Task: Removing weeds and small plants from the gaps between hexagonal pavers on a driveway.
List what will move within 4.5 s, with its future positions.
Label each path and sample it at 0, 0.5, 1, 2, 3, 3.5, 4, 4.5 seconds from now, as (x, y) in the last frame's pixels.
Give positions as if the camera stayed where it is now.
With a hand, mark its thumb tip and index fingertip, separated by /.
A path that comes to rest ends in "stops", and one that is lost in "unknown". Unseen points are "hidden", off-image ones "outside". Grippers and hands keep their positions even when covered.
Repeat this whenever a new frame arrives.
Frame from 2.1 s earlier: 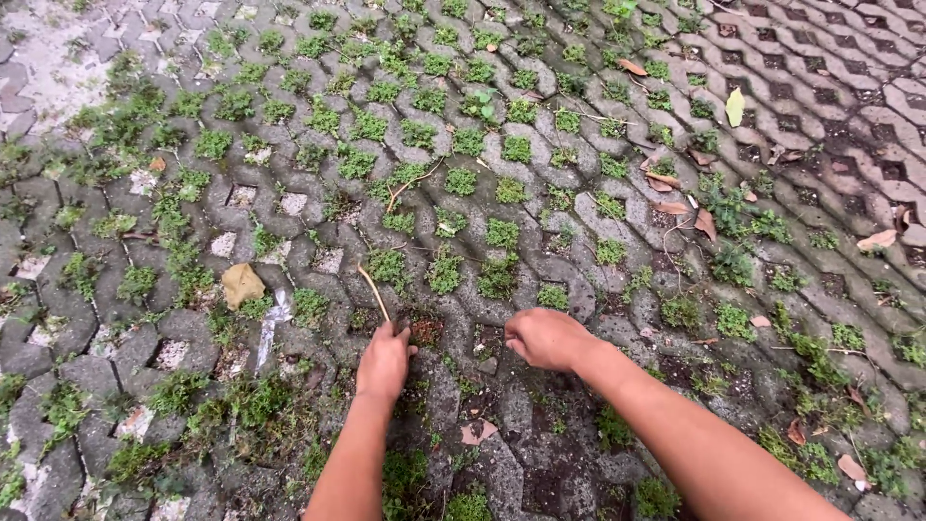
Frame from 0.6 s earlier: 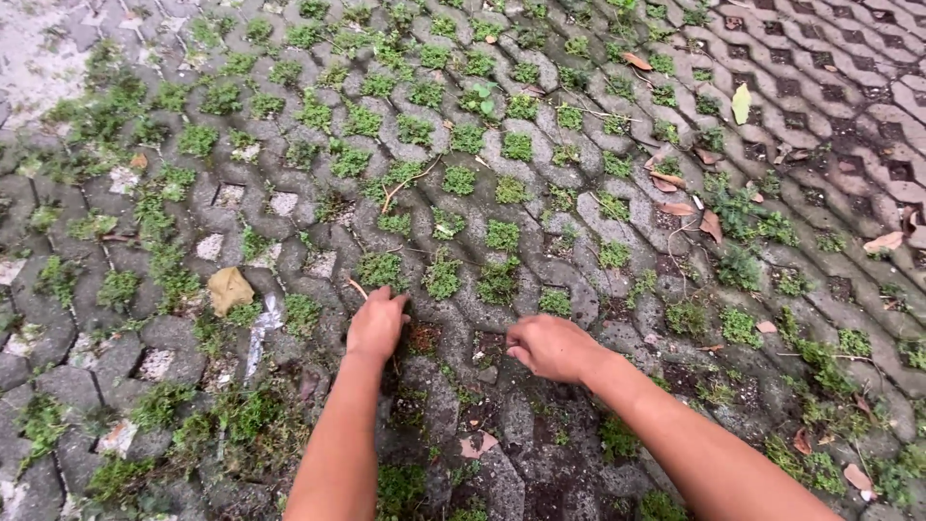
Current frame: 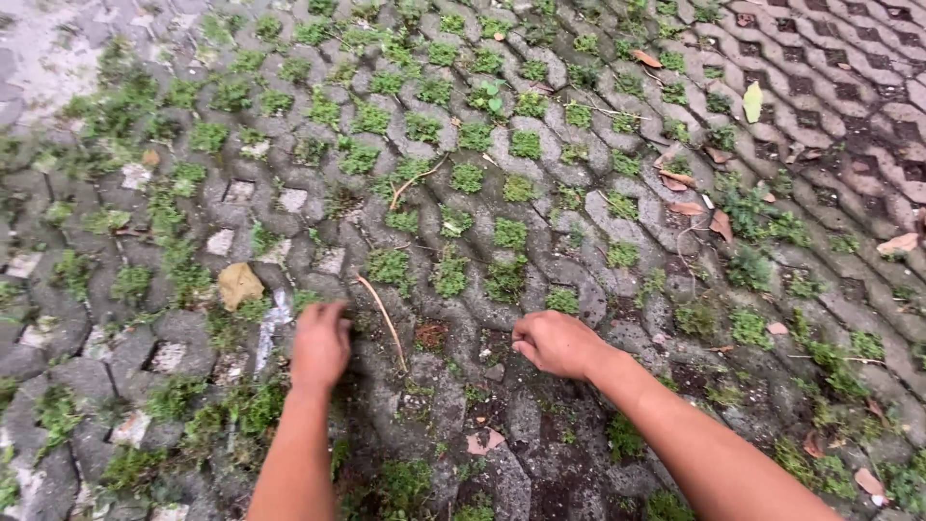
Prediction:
dark green weed clump: (505, 279) (505, 279) (505, 279) (505, 279) (505, 279) (499, 288) (489, 294) (492, 269)
left hand: (326, 319)/(324, 299) (283, 328)/(283, 318) (415, 292)/(409, 258) (474, 313)/(467, 268) (465, 336)/(458, 286) (489, 284)/(488, 285) (391, 347)/(369, 301) (499, 304)/(495, 272)
right hand: (516, 346)/(522, 342) (538, 342)/(544, 339) (543, 361)/(551, 358) (559, 352)/(560, 354) (555, 357)/(560, 357) (606, 370)/(611, 373) (574, 330)/(573, 322) (559, 298)/(553, 295)

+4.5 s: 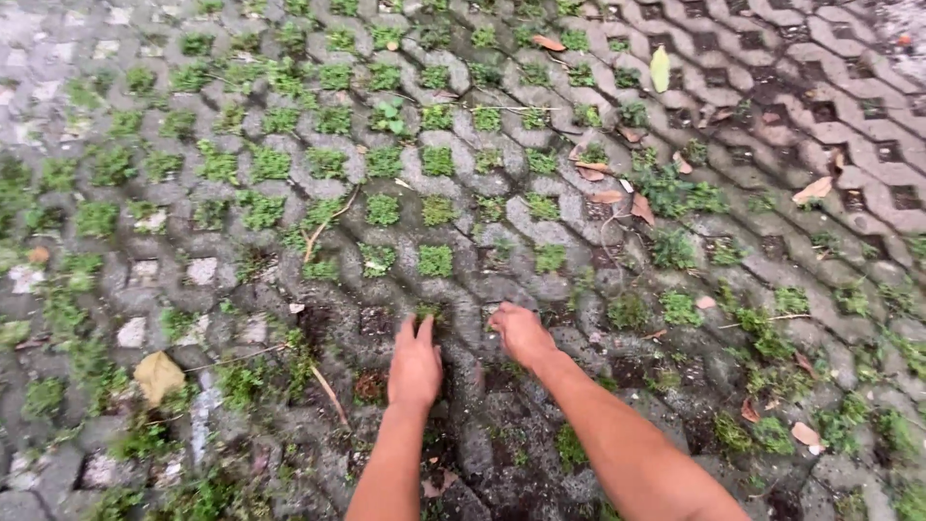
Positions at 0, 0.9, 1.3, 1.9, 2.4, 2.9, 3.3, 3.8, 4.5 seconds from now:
small green weed tuft: (496, 318) (512, 419) (512, 419) (512, 419) (512, 419) hidden hidden hidden hidden
olive green weed clump: (627, 311) (611, 315) (606, 310) (594, 333) hidden hidden hidden hidden hidden
thin curved twig: (603, 236) (603, 236) (613, 274) (449, 345) stops
left hand: (439, 349)/(430, 315) (287, 390)/(278, 367) (433, 417)/(440, 395) (404, 356)/(405, 334) (460, 434)/(470, 411) (499, 430)/(490, 389) (538, 434)/(521, 441) (486, 388)/(478, 389) (486, 431)/(490, 428)
right hand: (502, 325)/(496, 323) (608, 330)/(605, 300) (603, 319)/(596, 307) (581, 331)/(575, 324) (610, 309)/(608, 306) (615, 336)/(614, 327) (591, 402)/(578, 367) (554, 384)/(548, 368) (569, 360)/(557, 357)

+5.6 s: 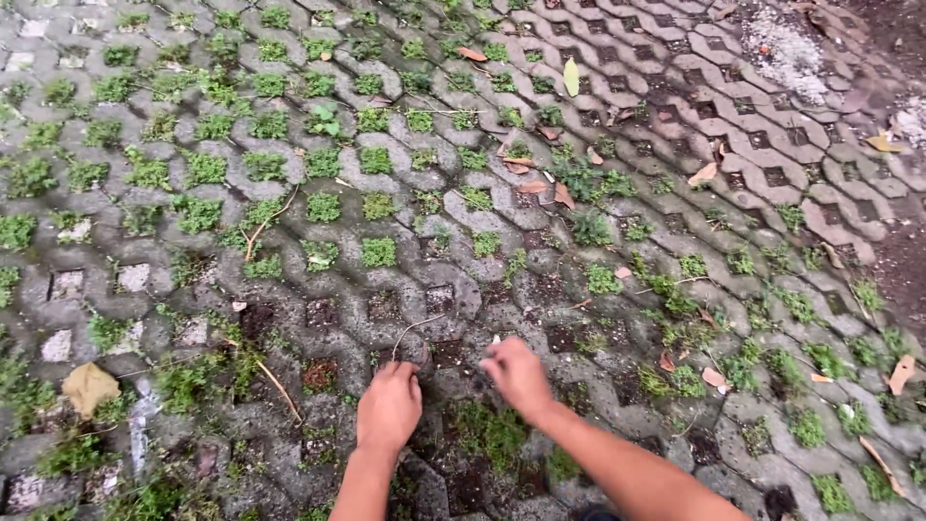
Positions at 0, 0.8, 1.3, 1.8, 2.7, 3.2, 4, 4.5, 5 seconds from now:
thin straight twig: (672, 280) (672, 280) (672, 280) (672, 280) (672, 280) (672, 280) (672, 280) (688, 254) (749, 299)
left hand: (411, 378)/(412, 371) (454, 361)/(452, 357) (488, 374)/(486, 375) (529, 335)/(526, 335) (527, 326)/(530, 323) (535, 328)/(539, 326) (558, 312)/(562, 310) (529, 320)/(534, 317) (574, 336)/(579, 334)
right hand: (480, 365)/(488, 355) (566, 362)/(554, 343) (588, 284)/(610, 264) (582, 294)/(576, 295) (584, 270)/(584, 270) (597, 278)/(599, 266) (670, 386)/(659, 380) (630, 274)/(620, 263) (711, 397)/(715, 400)

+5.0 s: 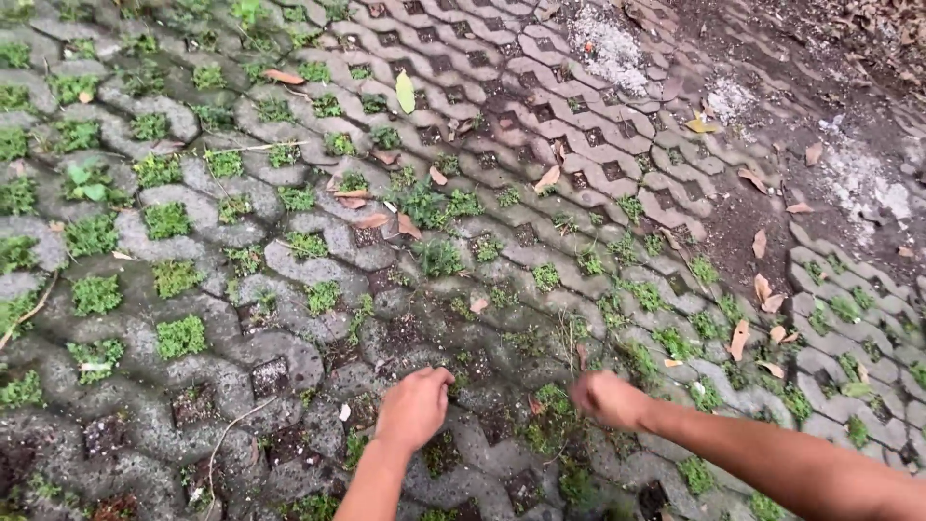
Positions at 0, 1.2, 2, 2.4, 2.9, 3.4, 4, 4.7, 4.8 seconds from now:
left hand: (442, 386)/(448, 380) (471, 403)/(477, 399) (478, 404)/(481, 399) (468, 389)/(472, 383) (468, 410)/(473, 405) (498, 374)/(502, 364) (495, 425)/(499, 413) (500, 418)/(506, 409) (496, 416)/(501, 407)
right hand: (590, 406)/(593, 409) (586, 385)/(594, 362) (550, 400)/(535, 399) (596, 380)/(617, 368) (592, 365)/(594, 361) (556, 414)/(566, 393) (609, 419)/(639, 385) (575, 499)/(561, 464) (572, 498)/(572, 476)

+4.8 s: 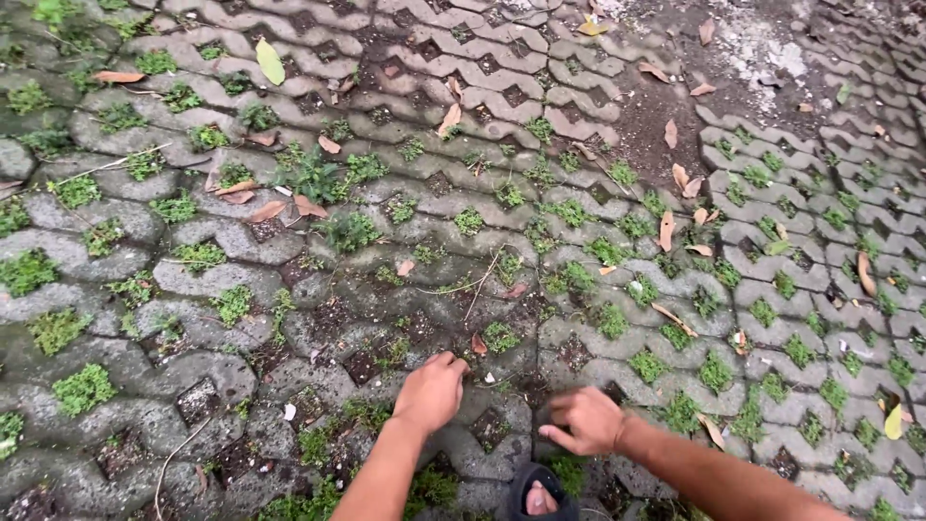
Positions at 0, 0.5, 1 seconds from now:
right hand: (544, 434)/(541, 414) (516, 344)/(526, 331) (497, 332)/(498, 313)

